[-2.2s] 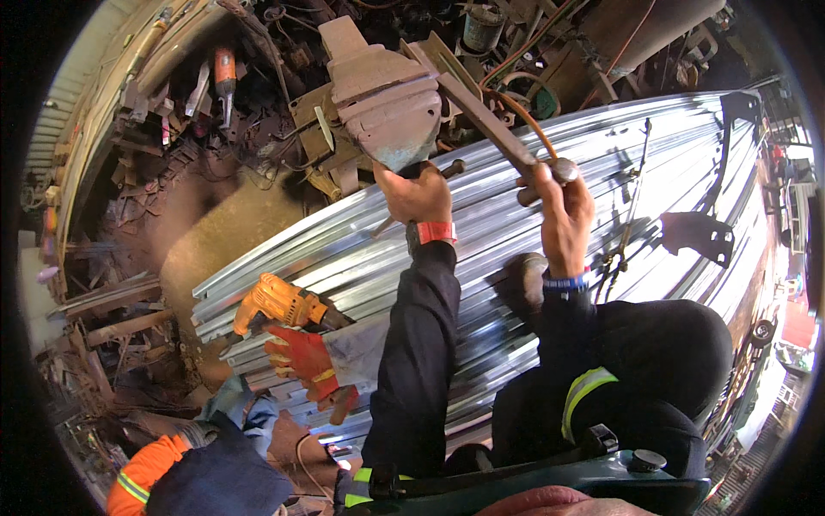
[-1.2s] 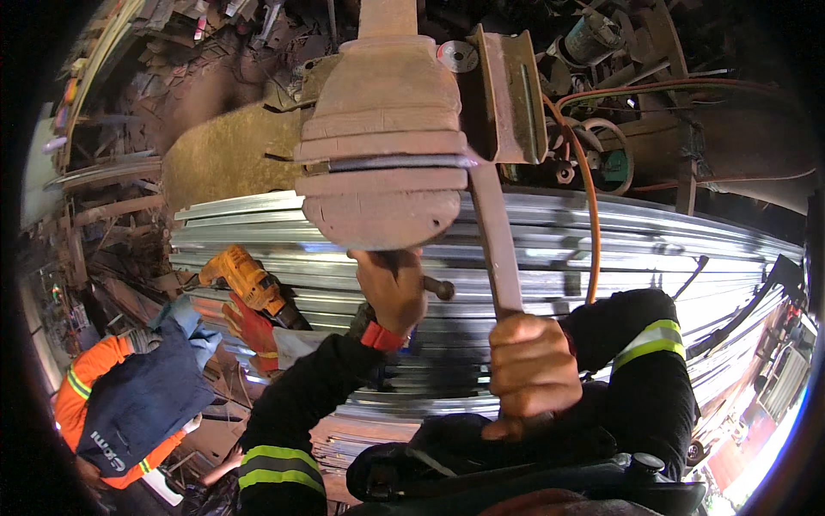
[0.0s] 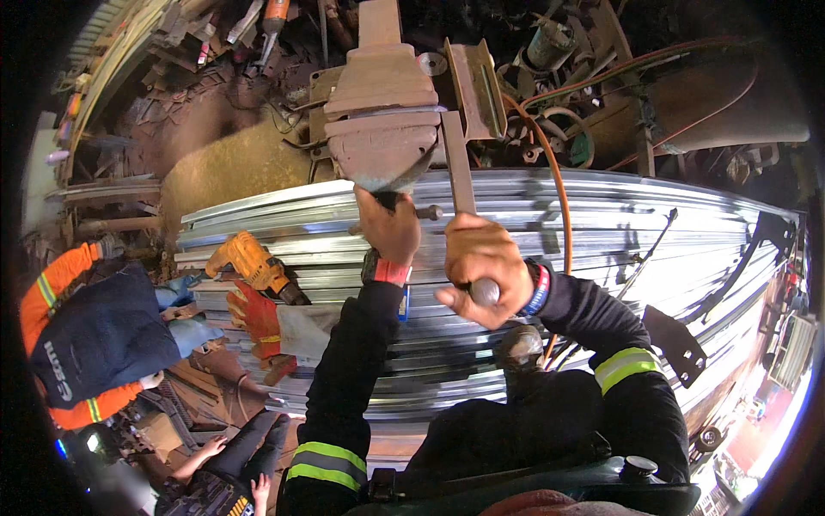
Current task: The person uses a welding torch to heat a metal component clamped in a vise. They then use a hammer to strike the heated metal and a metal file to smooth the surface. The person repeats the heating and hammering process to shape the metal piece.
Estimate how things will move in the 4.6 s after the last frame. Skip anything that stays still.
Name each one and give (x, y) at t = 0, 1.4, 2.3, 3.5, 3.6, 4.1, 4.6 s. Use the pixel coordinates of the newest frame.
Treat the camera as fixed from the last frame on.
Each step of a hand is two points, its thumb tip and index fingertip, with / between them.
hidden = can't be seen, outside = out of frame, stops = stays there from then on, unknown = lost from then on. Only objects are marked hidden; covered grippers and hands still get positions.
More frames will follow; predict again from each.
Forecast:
T-shaped steel hammer with square tube handle: (464, 204) (491, 294) (529, 400) (580, 210) (556, 204) (576, 186) (651, 215)
left hand: (398, 196)/(378, 176) (390, 214)/(365, 197) (517, 431)/(520, 393) (357, 174)/(372, 173) (350, 181)/(363, 178) (349, 187)/(364, 181) (355, 190)/(365, 184)
right hand: (439, 290)/(472, 286) (469, 372)/(492, 362) (553, 394)/(555, 372) (586, 204)/(559, 219) (562, 205)/(535, 221) (582, 190)/(558, 209) (648, 211)/(623, 231)

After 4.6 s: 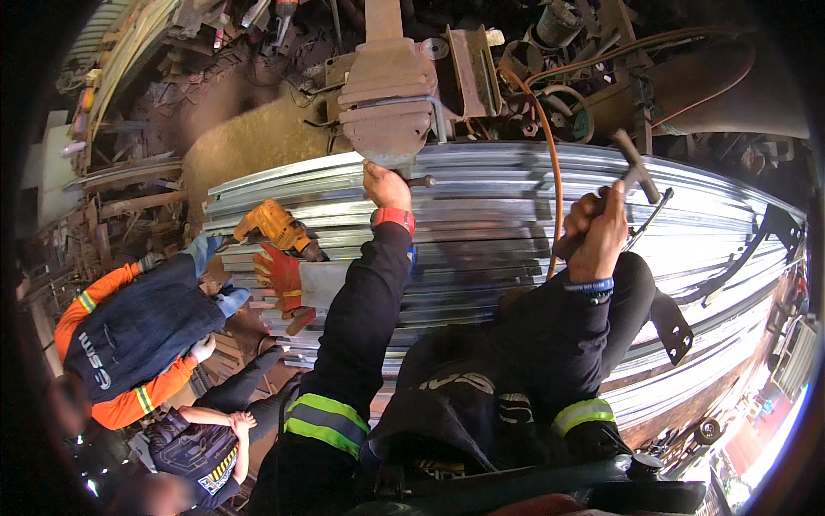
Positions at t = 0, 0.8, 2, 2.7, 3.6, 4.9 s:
T-shaped steel hammer with square tube handle: (621, 188) (536, 231) (437, 263) (717, 442) (584, 223) (558, 174)
vise handle bar with knob ends: (412, 182) (412, 182) (412, 182) (412, 182) (385, 192) (438, 168)
left hand: (366, 161)/(375, 155) (361, 174)/(373, 168) (355, 143)/(365, 141) (387, 363)/(387, 354) (381, 208)/(367, 189) (373, 183)/(392, 186)
right hand: (619, 185)/(593, 201) (533, 233)/(522, 252) (428, 265)/(429, 276) (690, 466)/(689, 454) (543, 211)/(558, 222) (456, 169)/(485, 178)

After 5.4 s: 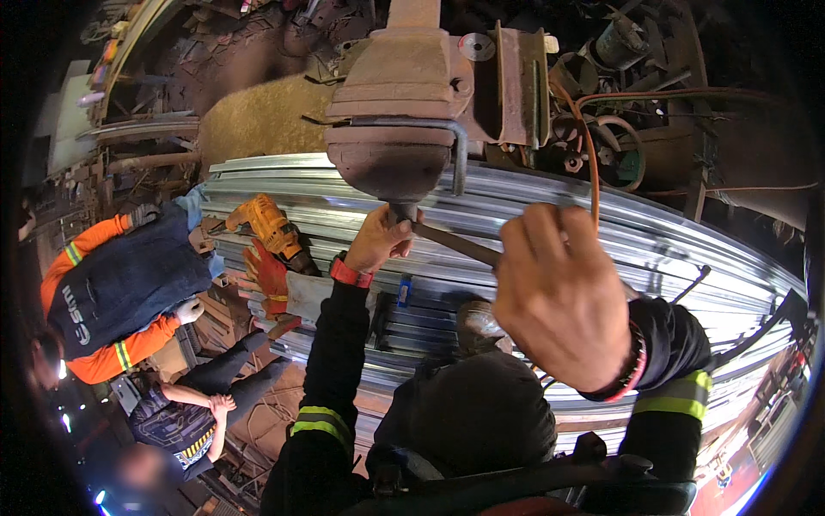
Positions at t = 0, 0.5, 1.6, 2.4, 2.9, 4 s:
T-shaped steel hammer with square tube handle: (605, 295) (605, 295) (615, 300) (618, 360) (619, 316) (607, 340)
vise handle bar with knob ends: (467, 246) (445, 236) (459, 282) (408, 394) (405, 271) outside
left hand: (404, 221)/(419, 213) (410, 227)/(404, 230) (486, 241)/(528, 250) (476, 220)/(490, 235) (489, 215)/(493, 231) (478, 224)/(463, 215)
right hand: (521, 274)/(522, 245) (500, 269)/(512, 265) (598, 308)/(606, 312) (591, 374)/(599, 369) (624, 370)/(650, 331) (606, 324)/(593, 340)

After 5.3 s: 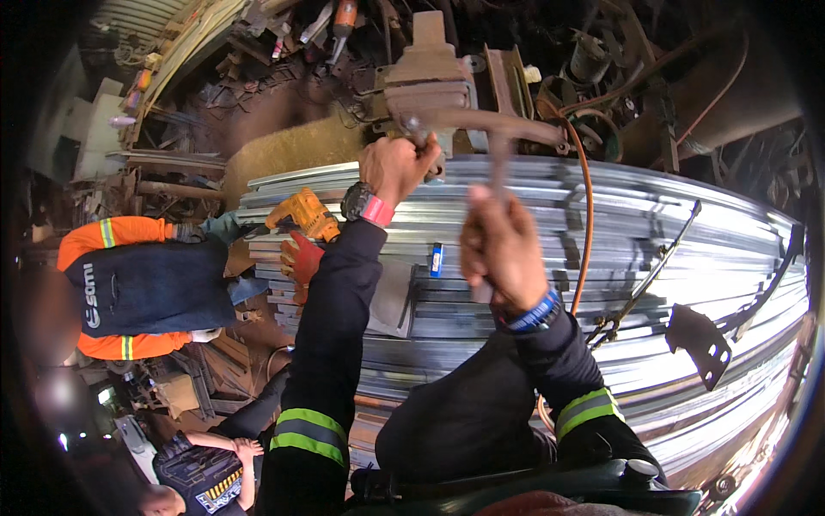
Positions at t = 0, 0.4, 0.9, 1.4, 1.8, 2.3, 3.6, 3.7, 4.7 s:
T-shaped steel hammer with square tube handle: (498, 161) (532, 158) (532, 152) (529, 162) (626, 259) (613, 231) stops
vise handle bar with knob ends: (423, 144) (415, 143) (404, 146) (392, 164) (403, 184) (405, 192) (493, 163) (491, 157) (392, 171)
left hand: (443, 145)/(422, 163) (432, 141)/(411, 162) (420, 140)/(405, 165) (378, 147)/(353, 152) (361, 169)/(339, 167) (385, 180)/(378, 183) (559, 176)/(553, 159) (556, 173)/(548, 158) (325, 152)/(312, 156)
right hand: (514, 185)/(504, 218) (510, 185)/(498, 217) (492, 178)/(480, 197) (528, 194)/(520, 205) (620, 284)/(631, 281) (572, 231)/(580, 222) (598, 245)/(601, 247) (601, 245)/(604, 248) (617, 267)/(633, 263)

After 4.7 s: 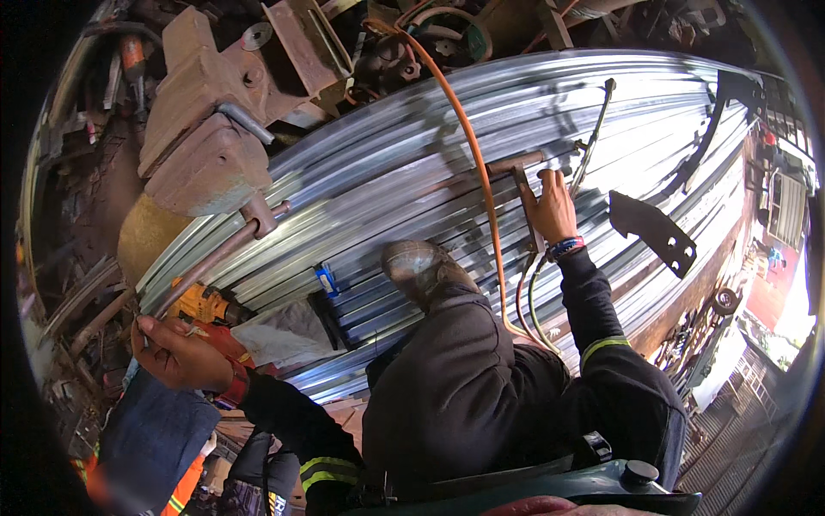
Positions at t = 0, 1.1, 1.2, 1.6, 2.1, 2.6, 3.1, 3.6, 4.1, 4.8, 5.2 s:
T-shaped steel hammer with square tube handle: (526, 196) (531, 240) (522, 240) (550, 224) (367, 199) (314, 184) (279, 169) (286, 162) (289, 152) (420, 40) (381, 49)
L-shaped bent steel rod: (237, 114) (237, 114) (237, 114) (237, 114) (237, 114) (237, 114) (235, 104) (232, 100) (241, 93) outside (318, 15)
vise handle bar with knob ends: (213, 261) (203, 268) (202, 267) (207, 263) (207, 262) (204, 268) (203, 269) (252, 232) (256, 224) (258, 222) (249, 228)
left hand: (143, 316)/(141, 313) (155, 311)/(153, 301) (153, 309)/(152, 300) (152, 314)/(150, 306) (150, 313)/(147, 301) (149, 318)/(146, 306) (148, 319)/(146, 305) (239, 250)/(223, 246) (278, 229)/(246, 215) (311, 236)/(275, 224) (354, 284)/(338, 267)
right hand: (526, 187)/(544, 175) (531, 200)/(538, 179) (529, 200)/(540, 184) (583, 177)/(580, 175) (447, 185)/(440, 194) (395, 181)/(387, 193) (365, 167)/(356, 184) (370, 159)/(367, 178) (384, 153)/(377, 175) (515, 87)/(486, 113) (461, 73)/(462, 80)

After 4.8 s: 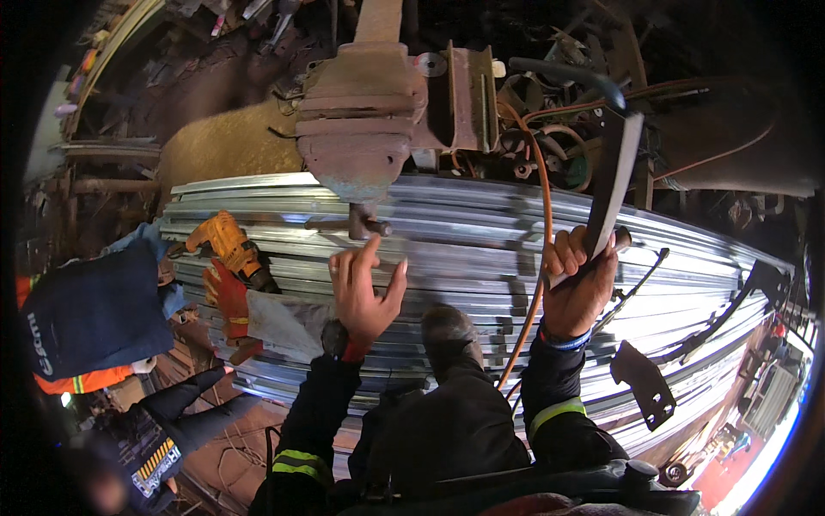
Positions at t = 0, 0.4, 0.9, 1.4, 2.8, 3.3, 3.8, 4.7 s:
T-shaped steel hammer with square tube handle: (608, 193) (547, 159) (518, 125) (518, 134) (480, 265) (440, 288) stops
L-shaped bent steel rod: (583, 76) (504, 91) (473, 80) (480, 90) (467, 89) stops
short straight steel rod: (486, 111) (486, 111) (486, 111) (486, 111) (486, 111) (486, 111) (482, 135) (490, 152)
left hand: (400, 264)/(381, 237) (402, 322)/(399, 301) (395, 328)/(393, 311) (409, 327)/(411, 310) (421, 333)/(422, 320) (469, 313)/(457, 277) (436, 306)/(428, 283) (393, 275)/(392, 264)
right hand: (621, 239)/(595, 249) (580, 204)/(576, 208) (557, 134)/(563, 132) (555, 163)/(552, 140) (523, 265)/(522, 268) (499, 197)/(502, 206) (481, 158)/(474, 172) (494, 180)/(483, 181)

